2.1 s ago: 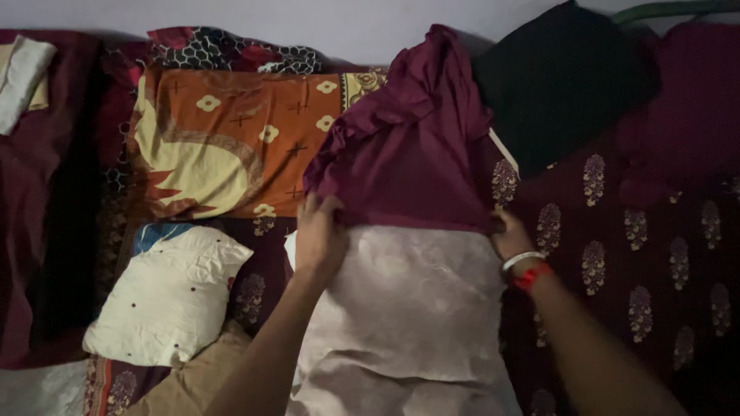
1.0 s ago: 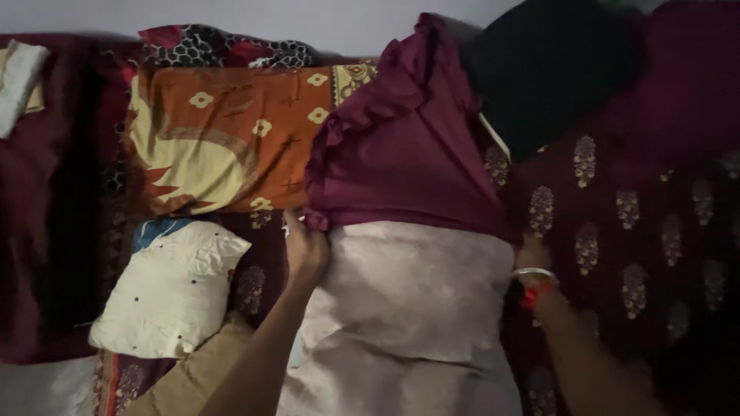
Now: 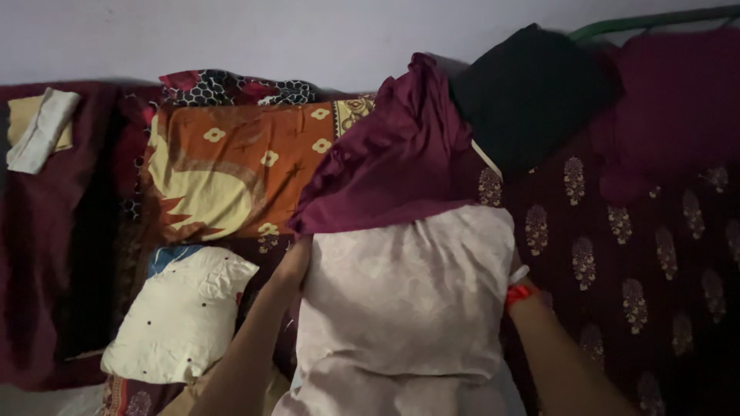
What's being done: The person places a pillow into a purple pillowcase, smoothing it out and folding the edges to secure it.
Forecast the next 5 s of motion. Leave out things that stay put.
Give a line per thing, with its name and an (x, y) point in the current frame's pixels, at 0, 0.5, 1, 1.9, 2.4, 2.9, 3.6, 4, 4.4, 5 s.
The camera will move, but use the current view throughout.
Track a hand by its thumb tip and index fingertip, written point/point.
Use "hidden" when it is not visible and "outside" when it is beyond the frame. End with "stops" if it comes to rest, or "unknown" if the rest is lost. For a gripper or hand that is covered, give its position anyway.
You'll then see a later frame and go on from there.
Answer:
purple ruffled pillowcase: (393, 164) (394, 148) (393, 160) (399, 180) (404, 177) (418, 195) (407, 184) (396, 179) (388, 196) (401, 206)
pale pink pillow: (402, 310) (396, 295) (395, 309) (402, 338) (392, 339) (390, 348) (394, 352) (390, 356) (389, 355) (403, 368)
left hand: (306, 228)/(304, 240) (301, 218)/(286, 202) (322, 234)/(305, 224) (314, 262)/(312, 239) (462, 295)/(471, 247) (476, 293)/(456, 259) (358, 291)/(312, 268) (347, 288)/(339, 256) (351, 310)/(347, 292) (356, 310)/(351, 310)
right hand: (467, 226)/(457, 219) (494, 208)/(484, 199) (511, 213)/(513, 204) (501, 247)/(500, 229) (493, 246)/(491, 223) (507, 311)/(498, 304) (362, 261)/(371, 233) (338, 229)/(333, 221) (314, 293)/(308, 285) (412, 306)/(419, 271)

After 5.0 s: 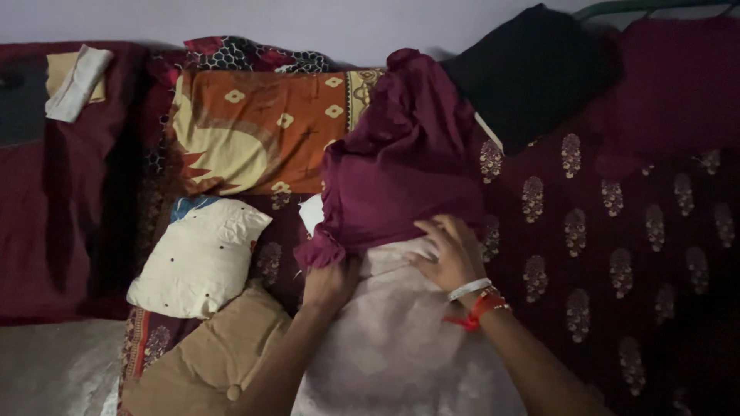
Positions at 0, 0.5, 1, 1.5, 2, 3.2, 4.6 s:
purple ruffled pillowcase: (405, 162) (405, 165) (410, 174) (425, 174) (396, 147) (491, 174) (514, 205)
pale pink pillow: (399, 312) (404, 308) (410, 309) (416, 310) (401, 284) (445, 289) (488, 336)
left hand: (357, 260)/(353, 262) (391, 254)/(365, 260) (357, 253)/(341, 267) (340, 256)/(320, 252) (354, 180)/(385, 196) (513, 283)/(508, 238) (454, 314)/(428, 279)
right hand: (410, 253)/(419, 221) (482, 235)/(486, 218) (480, 262)/(485, 253) (499, 261)/(508, 255) (473, 237)/(457, 234) (532, 233)/(541, 218) (473, 272)/(481, 240)

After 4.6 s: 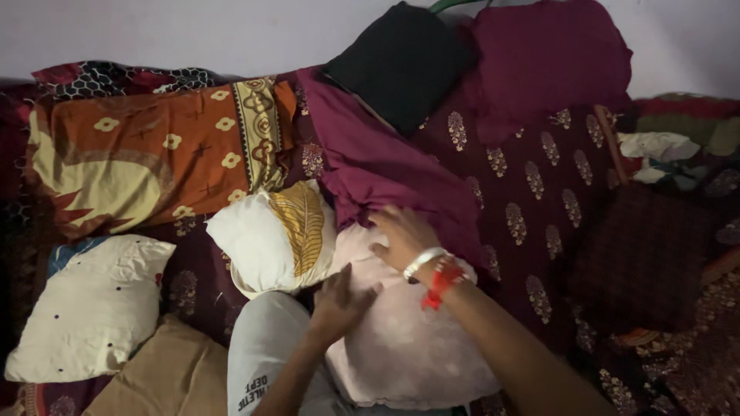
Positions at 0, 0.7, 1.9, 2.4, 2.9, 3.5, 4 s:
purple ruffled pillowcase: (393, 173) (366, 139) (362, 169) (352, 179) (353, 180) (355, 191) (352, 190)
pale pink pillow: (405, 300) (382, 266) (364, 287) (368, 284) (364, 283) (345, 285) (346, 276)
left hand: (370, 289)/(342, 264) (358, 225)/(334, 200) (334, 269)/(304, 260) (336, 262)/(326, 250) (336, 284)/(318, 264) (416, 294)/(400, 263) (397, 261)/(383, 255)
right hand: (372, 244)/(373, 213) (393, 172)/(397, 167) (291, 234)/(289, 220) (273, 274)/(270, 269) (401, 246)/(406, 224) (415, 269)/(411, 260) (435, 258)/(428, 244)

